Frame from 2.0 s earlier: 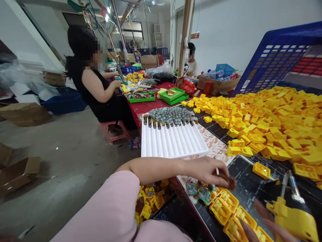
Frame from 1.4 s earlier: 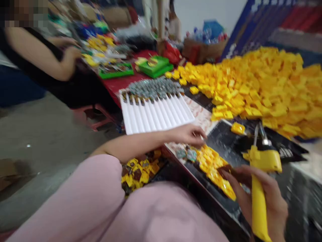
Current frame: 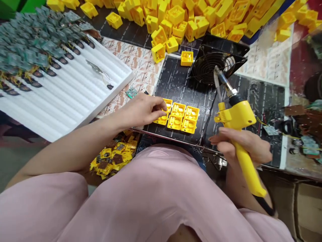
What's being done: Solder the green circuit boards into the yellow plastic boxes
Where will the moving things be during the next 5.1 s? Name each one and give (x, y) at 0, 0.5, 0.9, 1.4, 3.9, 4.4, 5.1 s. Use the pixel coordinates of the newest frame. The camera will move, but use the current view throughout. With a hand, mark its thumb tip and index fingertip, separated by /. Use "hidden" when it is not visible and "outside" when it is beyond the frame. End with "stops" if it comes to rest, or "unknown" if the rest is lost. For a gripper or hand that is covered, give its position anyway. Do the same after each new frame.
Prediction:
yellow soldering gun: (236, 120) (221, 135) (201, 136) (206, 135) hidden (209, 107) (201, 89)
green circuit board with wires: (95, 68) (95, 68) (95, 68) (95, 68) hidden (109, 79) (164, 116)
left hand: (164, 112)/(164, 113) (167, 117)/(164, 119) (170, 114)/(165, 118) (171, 114)/(164, 118) (101, 76)/(102, 79) (112, 57)/(114, 67) (177, 109)/(174, 110)
right hand: (215, 145)/(225, 129) (226, 142)/(231, 126) (199, 144)/(206, 144) (205, 144)/(210, 146) unknown

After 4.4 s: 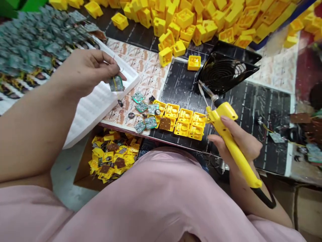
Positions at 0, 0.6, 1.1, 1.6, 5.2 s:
yellow soldering gun: (223, 118) (214, 98) (205, 98) (217, 97) (211, 132)
green circuit board with wires: (116, 83) (177, 123) (183, 127) (186, 131) hidden
left hand: (121, 62)/(121, 71) (187, 116)/(182, 116) (186, 122)/(179, 116) (183, 123)/(178, 117) (178, 113)/(173, 116)
right hand: (206, 136)/(223, 116) (192, 118)/(189, 113) (189, 120)/(185, 108) (201, 120)/(196, 106) (211, 140)/(220, 143)

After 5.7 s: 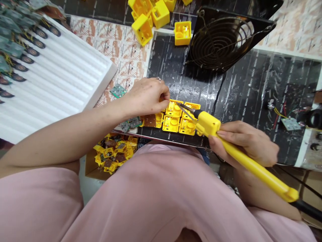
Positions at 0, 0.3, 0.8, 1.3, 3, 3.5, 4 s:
yellow soldering gun: (199, 126) (198, 123) (207, 121) (211, 121) hidden hidden (251, 114)
left hand: (165, 100)/(164, 101) (166, 101)/(164, 102) (168, 101)/(164, 101) (168, 98)/(169, 101) (162, 101)/(164, 102) outside (140, 62)/(150, 52)

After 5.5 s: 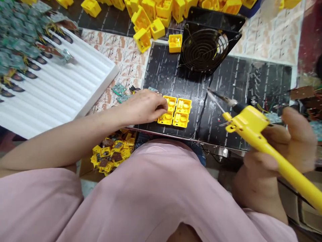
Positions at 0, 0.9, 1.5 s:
left hand: (163, 109)/(164, 111) (175, 104)/(173, 106) (176, 99)/(174, 101)

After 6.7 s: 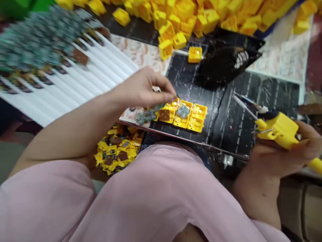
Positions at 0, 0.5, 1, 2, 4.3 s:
yellow soldering gun: (281, 131) (245, 144) (226, 147) (239, 144) hidden
left hand: (174, 100)/(172, 102) (188, 121)/(184, 124) (189, 123)/(184, 126) (190, 123)/(184, 127) (195, 117)/(191, 121)
right hand: outside/(292, 131) (247, 149)/(267, 138) (224, 156)/(235, 160) (237, 152)/(254, 143) unknown

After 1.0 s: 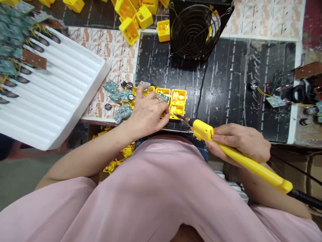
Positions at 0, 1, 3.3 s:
yellow soldering gun: (203, 131) (213, 125) hidden
left hand: (167, 111)/(164, 115) (167, 111)/(164, 116) (171, 103)/(171, 108)
right hand: (202, 141)/(212, 143) (215, 134)/(225, 122) unknown

